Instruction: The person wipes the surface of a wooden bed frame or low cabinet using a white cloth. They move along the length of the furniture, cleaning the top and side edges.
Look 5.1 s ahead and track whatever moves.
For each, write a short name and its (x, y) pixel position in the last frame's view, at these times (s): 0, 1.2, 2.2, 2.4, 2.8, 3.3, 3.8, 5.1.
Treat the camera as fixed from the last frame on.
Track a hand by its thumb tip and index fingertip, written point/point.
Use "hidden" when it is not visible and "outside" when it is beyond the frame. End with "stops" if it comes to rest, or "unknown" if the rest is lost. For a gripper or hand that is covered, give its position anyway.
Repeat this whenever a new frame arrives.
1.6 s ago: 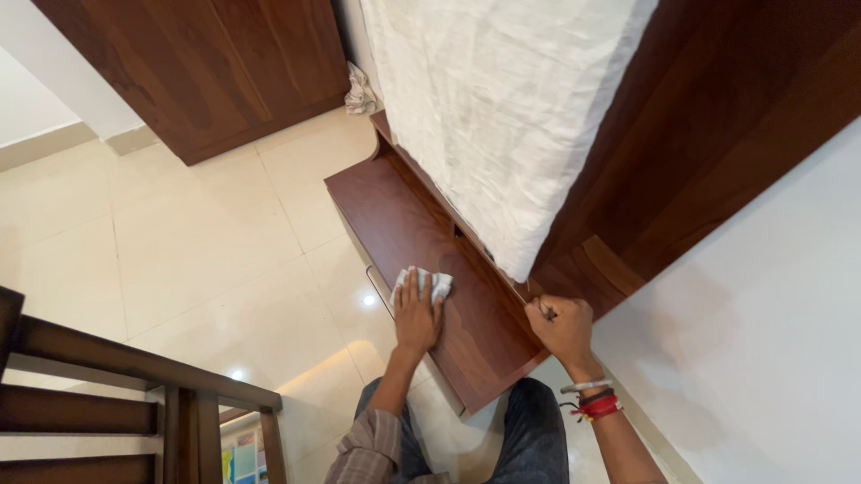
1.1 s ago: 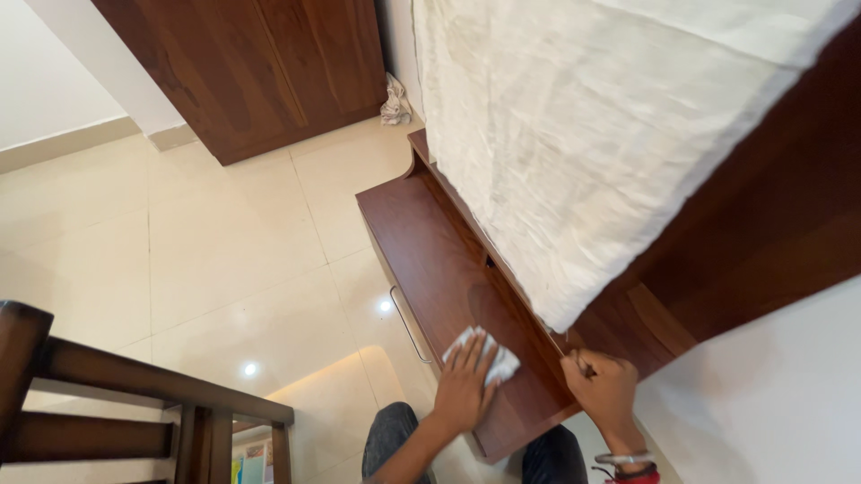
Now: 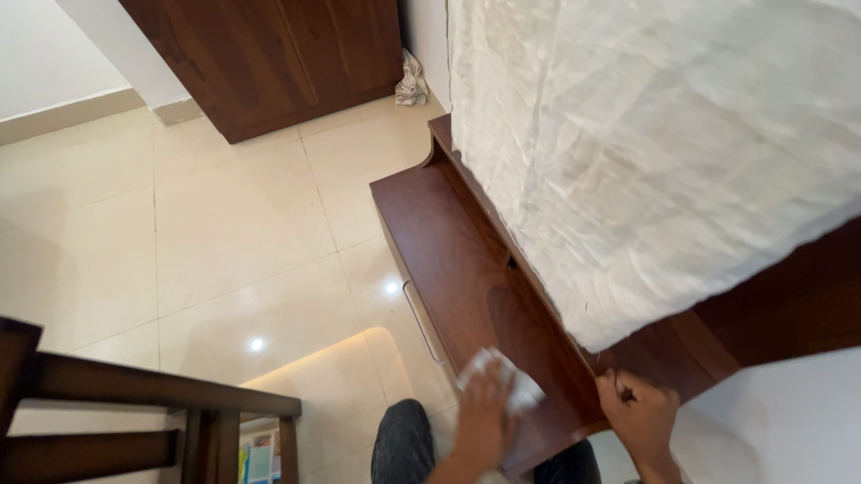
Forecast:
small white wiping cloth: (500, 378) (469, 274) (474, 235) (482, 269) (556, 372) (491, 294) (504, 365) (516, 362)
left hand: (519, 416)/(512, 372) (468, 293)/(474, 264) (486, 250)/(477, 221) (488, 288)/(483, 256) (557, 397)/(562, 360) (499, 312)/(491, 281) (506, 390)/(509, 352) (525, 386)/(524, 352)

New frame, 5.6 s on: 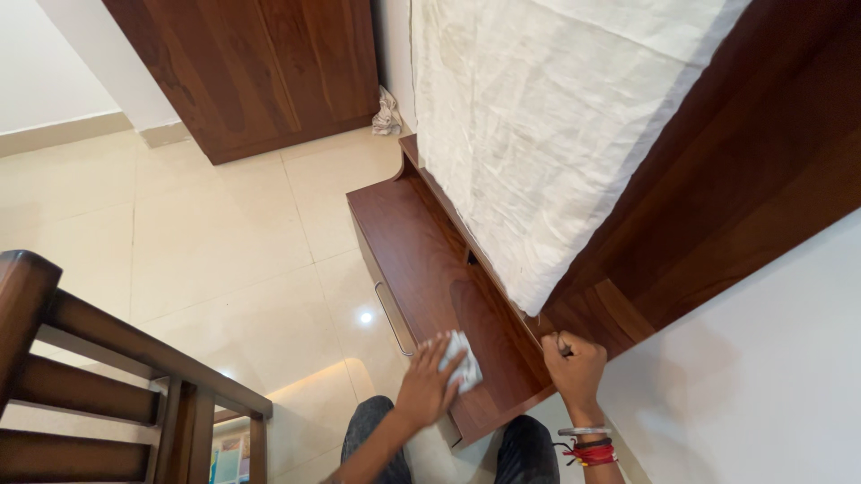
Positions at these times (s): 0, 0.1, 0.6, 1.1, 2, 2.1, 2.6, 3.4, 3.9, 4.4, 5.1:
small white wiping cloth: (457, 360) (457, 333) (486, 376) (474, 303) (499, 349) (489, 369) (455, 269) (427, 258) (394, 236) (428, 236) (476, 318)
left hand: (460, 380)/(463, 349) (460, 349)/(460, 320) (487, 405)/(494, 373) (482, 325)/(482, 295) (503, 375)/(512, 342) (488, 392)/(496, 362) (465, 286)/(454, 258) (438, 270)/(425, 248) (406, 247)/(395, 226) (432, 253)/(432, 230) (482, 329)/(481, 301)

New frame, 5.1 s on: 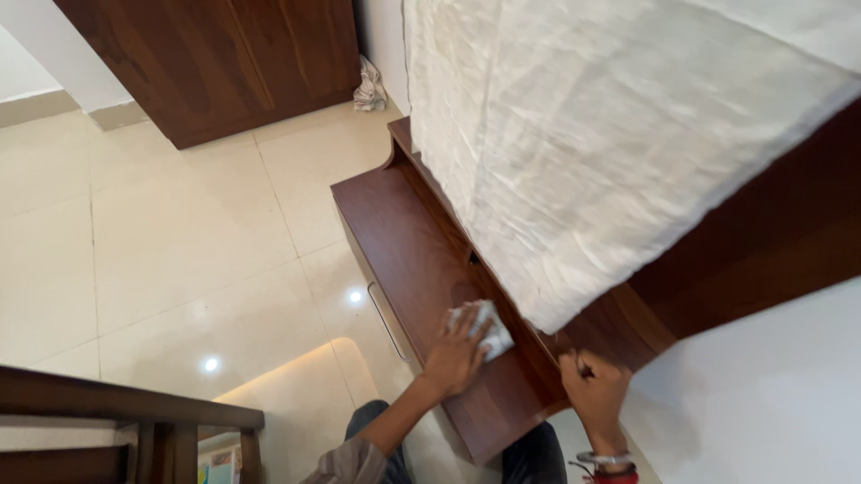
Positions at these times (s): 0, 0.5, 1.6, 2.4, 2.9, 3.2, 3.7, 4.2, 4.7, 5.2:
small white wiping cloth: (483, 329) (475, 281) (485, 315) (494, 420) (466, 335) (463, 290) (445, 223) (414, 197) (406, 182) (386, 182)
left hand: (489, 343)/(488, 310) (482, 297)/(477, 267) (492, 333)/(489, 304) (494, 443)/(496, 403) (446, 360)/(437, 313) (421, 300)/(410, 274) (412, 252)/(401, 230) stops
right hand: (570, 349)/(581, 375) (568, 347)/(582, 369) (569, 351)/(584, 377) (551, 370)/(557, 393) (445, 351)/(445, 320) (450, 310)/(437, 302) (434, 231)/(432, 207) (409, 210)/(400, 188) (397, 190)/(395, 174) (376, 188)/(370, 174)

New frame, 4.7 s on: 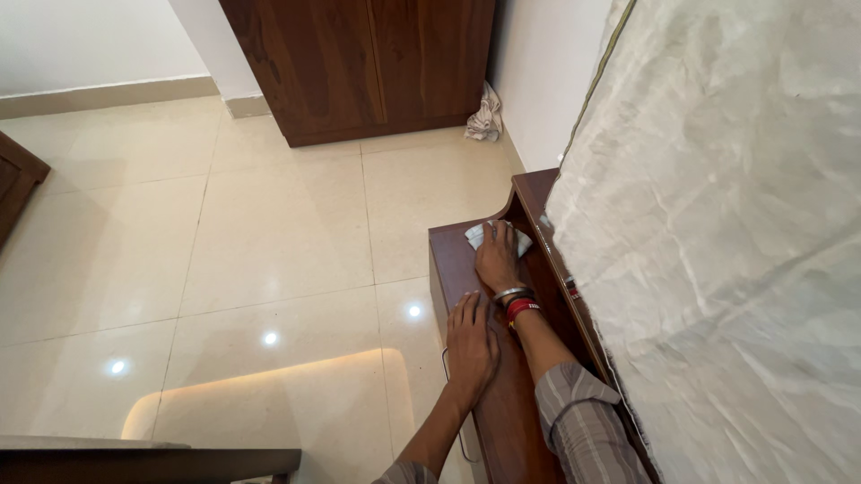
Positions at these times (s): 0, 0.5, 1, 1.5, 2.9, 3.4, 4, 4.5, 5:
small white wiping cloth: (496, 238) (474, 232) (463, 240) (446, 243) (480, 230) (459, 259) (470, 285) (482, 324) (505, 375)
left hand: (486, 329)/(484, 300) (487, 329)/(484, 298) (488, 328)/(482, 307) (490, 331)/(482, 313) (490, 328)/(482, 300) (482, 322)/(476, 307) (475, 339)/(466, 315) (444, 374)/(437, 349) (472, 413)/(475, 385)
right hand: (485, 245)/(486, 226) (462, 236)/(459, 219) (448, 248)/(455, 229) (432, 255)/(430, 234) (466, 230)/(478, 211) (446, 268)/(435, 253) (458, 298)/(450, 274) (465, 336)/(460, 314) (478, 393)/(481, 359)

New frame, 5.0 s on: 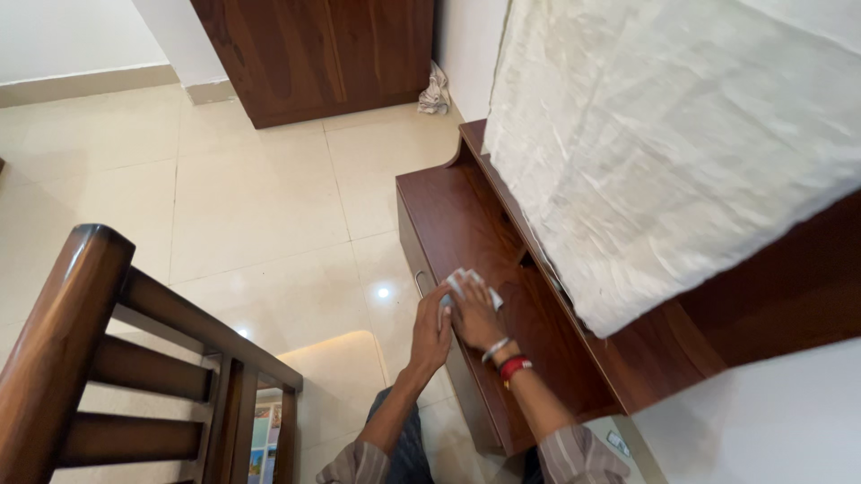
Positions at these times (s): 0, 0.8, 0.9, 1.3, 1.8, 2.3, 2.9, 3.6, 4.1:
small white wiping cloth: (471, 289) (532, 364) (522, 363) (527, 381) (561, 424) (614, 390) (606, 396) stops
left hand: (446, 309)/(446, 288) (489, 346)/(494, 324) (488, 346)/(493, 325) (487, 344)/(492, 326) (484, 342)/(491, 330) (501, 350)/(503, 335) (547, 410)/(554, 373) (598, 415)/(614, 383) (640, 396)/(639, 368)
right hand: (451, 307)/(450, 280) (509, 372)/(512, 344) (498, 374)/(500, 345) (501, 389)/(509, 360) (566, 429)/(565, 413) (622, 391)/(637, 379) stops

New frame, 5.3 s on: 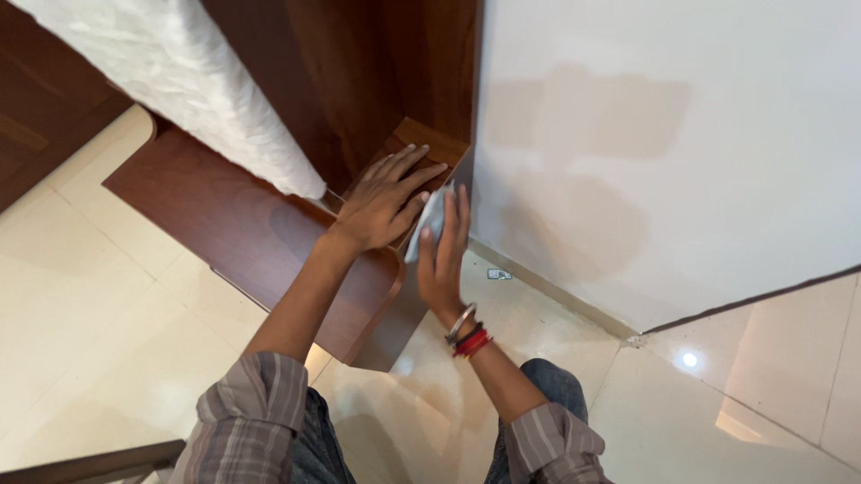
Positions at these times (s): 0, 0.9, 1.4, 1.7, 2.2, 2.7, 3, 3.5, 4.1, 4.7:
small white wiping cloth: (429, 221) (442, 266) (457, 238) (451, 206) (458, 197) (472, 237) (470, 254) (469, 220) (456, 231) (436, 229)
left hand: (426, 197)/(440, 167) (427, 196)/(434, 161) (430, 195)/(431, 157) (430, 193)/(430, 158) (434, 191)/(433, 156) (438, 191)/(437, 156) (437, 191)/(437, 155) (432, 187)/(433, 152) (426, 184)/(426, 150) (407, 177)/(426, 153)
right hand: (431, 232)/(450, 198) (444, 257)/(451, 239) (459, 228)/(469, 212) (452, 213)/(470, 189) (456, 215)/(472, 190) (470, 249)/(477, 238) (471, 252)/(474, 239) (466, 223)/(480, 200) (454, 239)/(468, 217) (428, 242)/(441, 218)

